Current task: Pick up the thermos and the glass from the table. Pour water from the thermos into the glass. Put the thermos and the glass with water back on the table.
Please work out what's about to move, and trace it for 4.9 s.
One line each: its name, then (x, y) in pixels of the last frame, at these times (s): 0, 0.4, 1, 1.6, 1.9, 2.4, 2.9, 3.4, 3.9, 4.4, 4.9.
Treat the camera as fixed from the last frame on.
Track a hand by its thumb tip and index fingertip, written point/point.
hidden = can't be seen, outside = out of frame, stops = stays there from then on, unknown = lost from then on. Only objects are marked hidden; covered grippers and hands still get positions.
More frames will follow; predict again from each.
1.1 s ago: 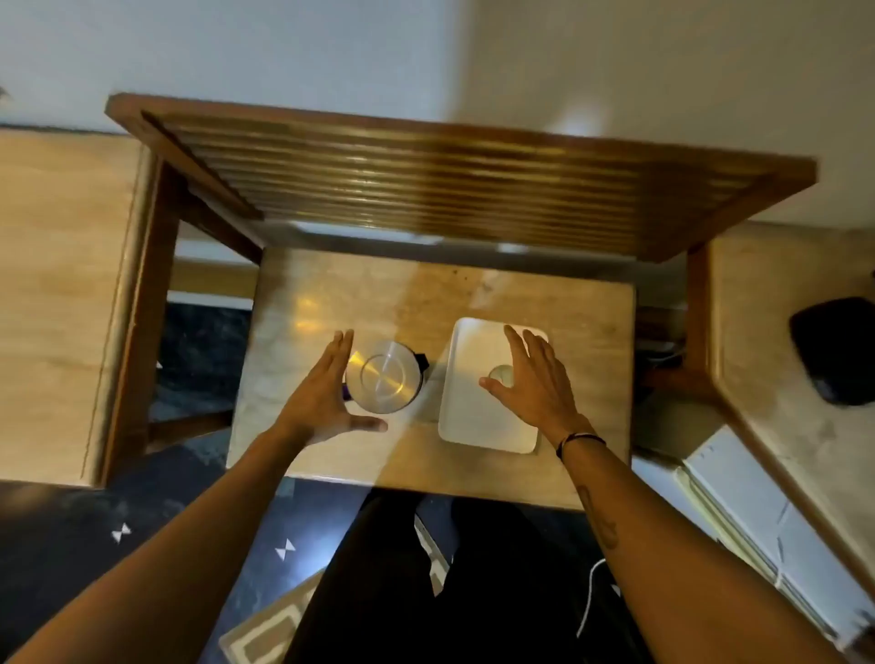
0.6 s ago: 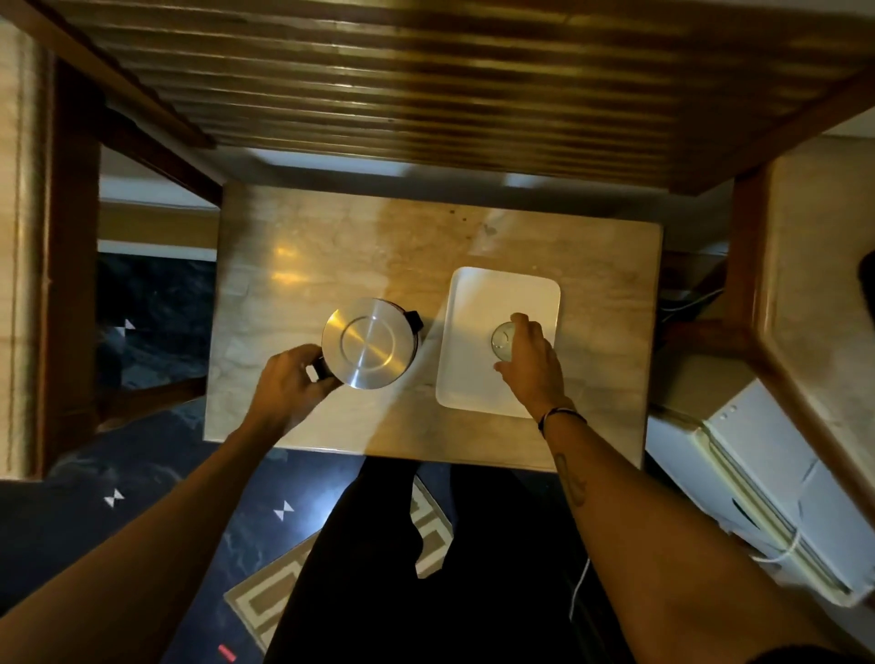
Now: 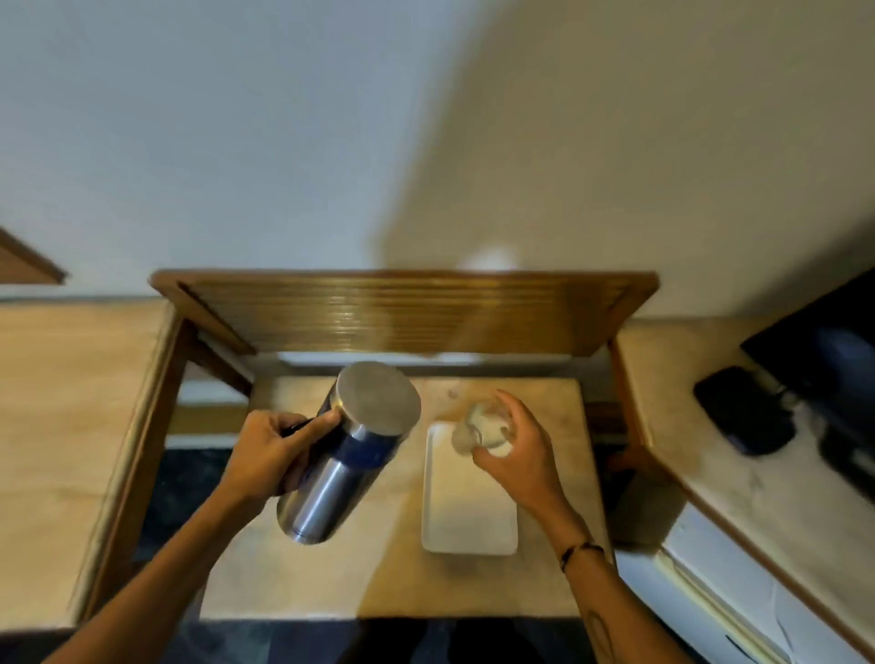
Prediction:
steel thermos with blue handle: (347, 455) (162, 13) hidden hidden hidden hidden hidden hidden hidden outside (311, 292)
clear drinking glass: (481, 430) (586, 169) hidden hidden hidden hidden hidden hidden hidden outside (476, 309)
right hand: (470, 448)/(489, 393) (538, 160)/(601, 52) unknown

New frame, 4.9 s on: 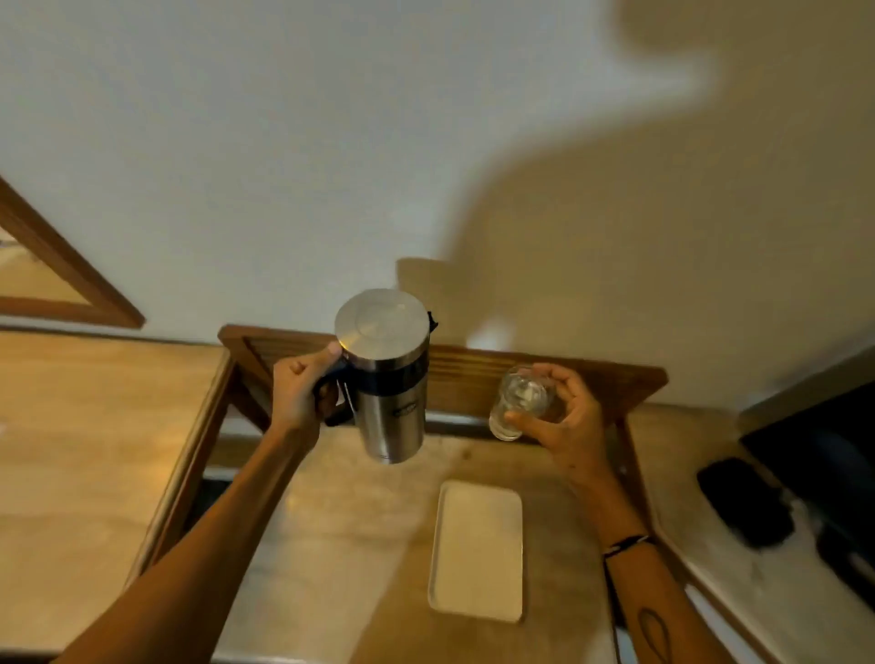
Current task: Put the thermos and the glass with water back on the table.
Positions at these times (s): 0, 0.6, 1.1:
steel thermos with blue handle: (387, 376) (390, 502) (387, 519)
clear drinking glass: (520, 403) (480, 538) (477, 540)
left hand: (341, 342)/(341, 396) (370, 507)/(365, 538) (361, 537)/(368, 550)
right hand: (507, 423)/(533, 375) (468, 559)/(485, 524) (466, 562)/(485, 525)

